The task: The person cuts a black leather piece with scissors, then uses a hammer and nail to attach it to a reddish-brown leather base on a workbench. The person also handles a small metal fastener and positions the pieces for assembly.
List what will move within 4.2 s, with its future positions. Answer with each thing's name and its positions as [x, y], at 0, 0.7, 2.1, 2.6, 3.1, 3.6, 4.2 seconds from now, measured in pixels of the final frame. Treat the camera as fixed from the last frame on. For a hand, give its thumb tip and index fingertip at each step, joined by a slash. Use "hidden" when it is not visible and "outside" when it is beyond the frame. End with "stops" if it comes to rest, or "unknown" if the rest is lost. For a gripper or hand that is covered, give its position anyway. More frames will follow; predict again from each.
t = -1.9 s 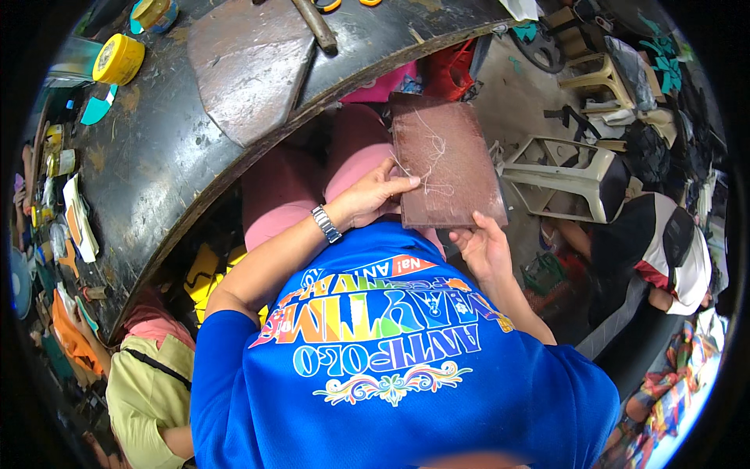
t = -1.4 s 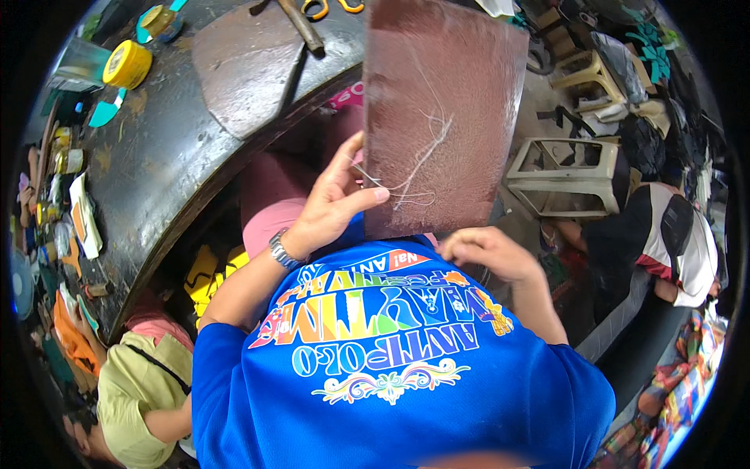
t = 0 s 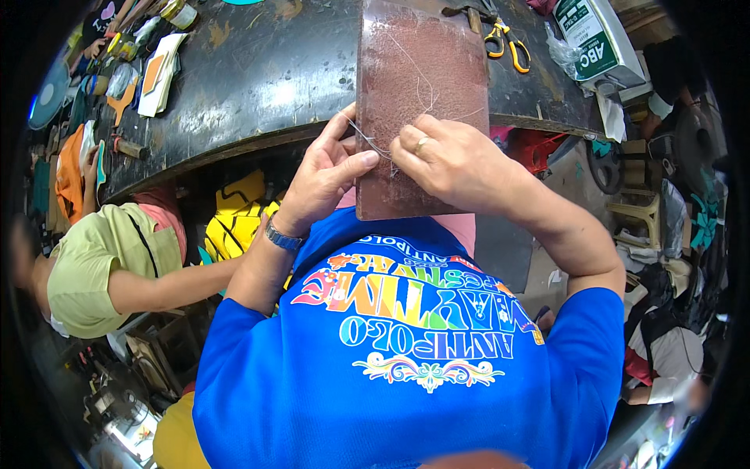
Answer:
reddish-brown cutting board: [422, 106] [345, 97] [425, 44] stops
thin white thread: [387, 152] hidden hidden [314, 92] [363, 87] [368, 95] [371, 109]
left hand: [370, 155]/[363, 105] [283, 148]/[280, 111] [349, 75]/[364, 52] [309, 98]/[313, 97] [345, 91]/[365, 86] [355, 98]/[369, 93] [364, 103]/[370, 100]
right hand: [414, 167]/[402, 147] [570, 147]/[582, 119] [395, 72]/[354, 67] [333, 124]/[318, 91] [393, 117]/[372, 84] [378, 137]/[362, 91] [373, 145]/[366, 102]

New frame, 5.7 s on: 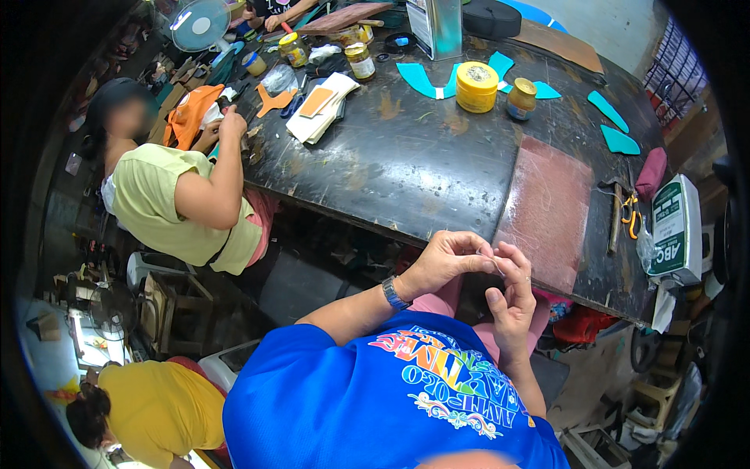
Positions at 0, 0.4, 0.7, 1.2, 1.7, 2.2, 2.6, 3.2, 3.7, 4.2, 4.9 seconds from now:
thin white thread: [495, 261] [491, 262] [500, 253] [486, 255] [485, 236] [516, 236] [466, 175] hidden hidden hidden hidden
left hand: [487, 263]/[489, 259] [485, 265]/[487, 261] [485, 252]/[491, 247] [476, 254]/[478, 251] [469, 235]/[467, 234] [364, 131]/[366, 113] [353, 137]/[353, 129] [356, 143]/[358, 137] [337, 111]/[335, 113] [296, 62]/[281, 49] [285, 58]/[273, 46]
right hand: [487, 293]/[494, 260] [501, 281]/[494, 253] [518, 272]/[507, 247] [490, 272]/[487, 251] [495, 255]/[499, 240] [515, 244]/[519, 238] [475, 179]/[474, 172] [389, 136]/[387, 116] stops

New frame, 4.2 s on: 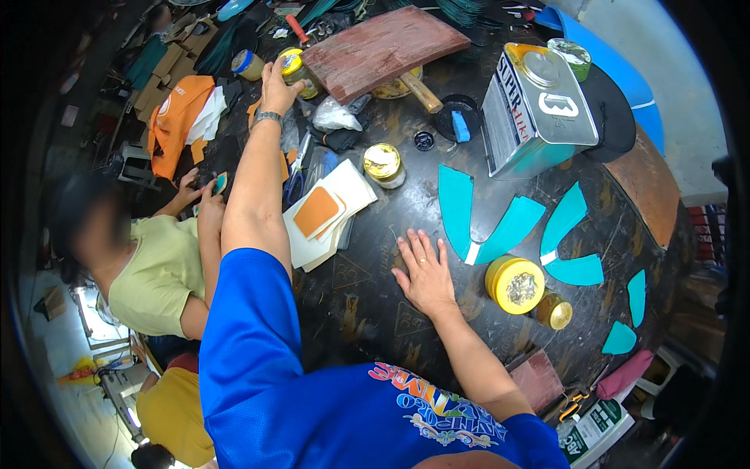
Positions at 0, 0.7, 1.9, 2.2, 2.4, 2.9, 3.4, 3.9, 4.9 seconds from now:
tin can of punches with red-handled tool: [308, 43] [308, 43] [303, 46] [304, 35] [306, 26] [275, 15] [428, 311] [432, 338] [432, 338]
left hand: [303, 80]/[283, 56] [289, 70]/[270, 53] [306, 57]/[304, 51] [299, 50]/[296, 45] [299, 44]/[293, 37] [263, 19]/[257, 13] [398, 315]/[403, 314] [406, 351]/[411, 345] [407, 346]/[394, 313]

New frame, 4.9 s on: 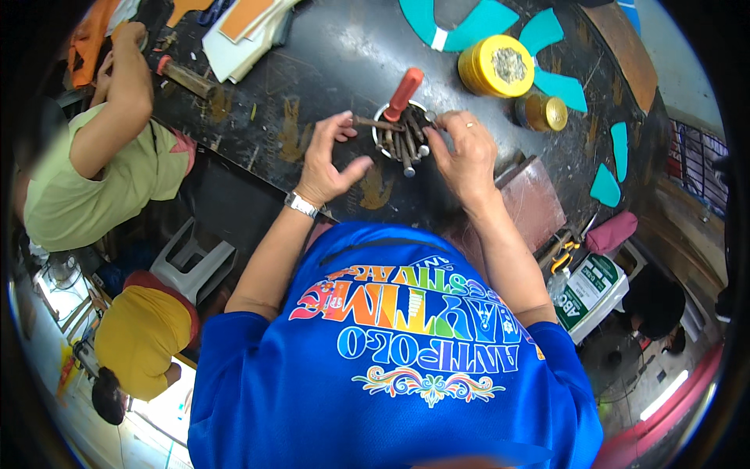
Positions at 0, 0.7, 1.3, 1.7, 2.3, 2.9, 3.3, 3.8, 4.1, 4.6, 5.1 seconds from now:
reddish-brown cutting board: [525, 209] [525, 209] [525, 209] [525, 209] [525, 209] [498, 215] [496, 222] [466, 237] [463, 232] [466, 255] [466, 255]
U-shaped black and teal leather piece: [445, 29] [445, 29] [445, 29] [444, 21] [479, 131] [493, 232] [493, 232] [493, 232] [493, 232] [456, 259] [460, 292]
tin can of punches with red-handled tool: [402, 130] [367, 21] [366, 7] stops
slim metal hole punch: [422, 122] [498, 151] [459, 153] [384, 130] [393, 117] [445, 170] [459, 207] [419, 244] [401, 230] [426, 205] [424, 192]
left hand: [368, 160]/[348, 113] [385, 50]/[334, 11] [440, 162]/[450, 156] [395, 139]/[397, 134] [400, 126]/[403, 111] [445, 176]/[455, 164] [462, 215]/[469, 203] [421, 249]/[428, 238] [402, 234]/[409, 222] [428, 209]/[435, 196] [429, 197]/[436, 184]
right hand: [431, 134]/[439, 128] [530, 143]/[542, 135] [474, 145]/[481, 144] [417, 54]/[428, 42] [436, 1]/outside [506, 269]/[531, 263] [507, 264]/[538, 255] [484, 271]/[521, 260] [499, 273]/[532, 267] [459, 273]/[487, 259] [468, 285]/[469, 273]

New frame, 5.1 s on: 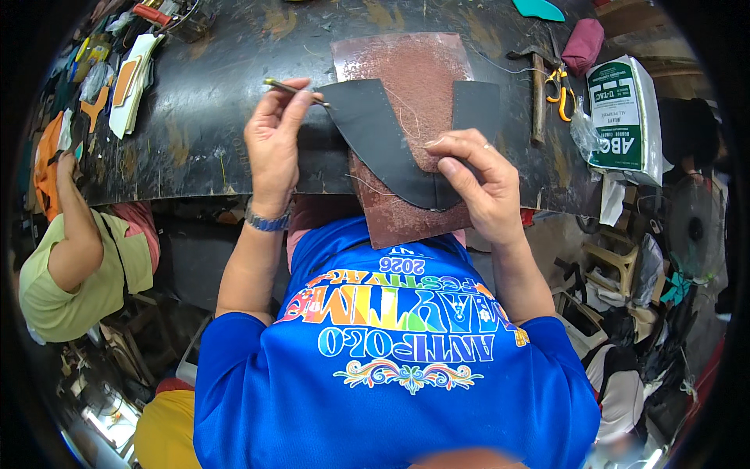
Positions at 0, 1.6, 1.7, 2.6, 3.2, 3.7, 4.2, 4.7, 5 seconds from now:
slim metal hole punch: [296, 93] [210, 165] [209, 156] [340, 111] [349, 81] [354, 68] [359, 71] [385, 70] [388, 73]
wooden-handled hammer: [538, 91] [538, 91] [538, 91] [552, 95] [494, 109] [496, 113] [485, 113] [479, 102] [599, 62]
left hand: [304, 91]/[306, 78] [216, 168]/[220, 152] [220, 160]/[223, 139] [338, 115]/[347, 93] [355, 84]/[358, 74] [362, 73]/[363, 66] [365, 75]/[369, 67] [386, 81]/[381, 65] [388, 84]/[382, 70]
right hand: [444, 166]/[431, 149] [540, 184]/[531, 161] [529, 247]/[513, 224] [545, 117]/[549, 96] [486, 145]/[486, 121] [485, 148]/[485, 116] [478, 146]/[477, 112] [475, 131]/[478, 87] [496, 111]/[488, 42]

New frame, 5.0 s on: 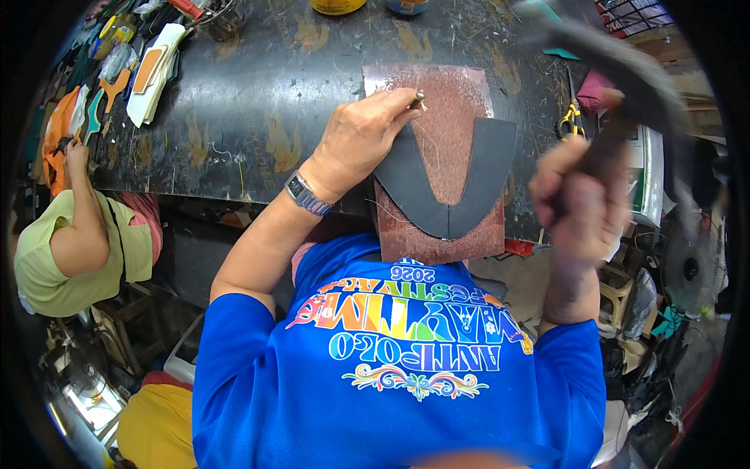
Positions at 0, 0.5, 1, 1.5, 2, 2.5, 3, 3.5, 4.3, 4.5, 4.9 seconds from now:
slim metal hole punch: [416, 103] [392, 94] [394, 96] [421, 109] [398, 98] [421, 113] [401, 102] [424, 117] [397, 115] [395, 115] [406, 118]
wooden-handled hammer: [615, 123] [506, 136] [496, 136] [650, 181] [505, 138] [644, 187] [498, 152] [575, 148] [508, 162] [505, 161] [497, 164]
left hand: [414, 114]/[411, 100] [399, 99]/[399, 94] [398, 103]/[401, 96] [416, 121]/[418, 100] [399, 106]/[402, 101] [419, 128]/[413, 113] [403, 112]/[404, 105] [421, 131]/[419, 113] [401, 123]/[406, 116] [403, 122]/[406, 115] [407, 128]/[408, 116]
right hand: [518, 160]/[518, 93] [500, 171]/[507, 121] [492, 174]/[496, 129] [629, 213]/[575, 193] [502, 174]/[508, 131] [584, 202]/[582, 131] [495, 181]/[501, 139] [565, 195]/[558, 134] [505, 194]/[514, 150] [499, 195]/[507, 150] [492, 194]/[500, 151]

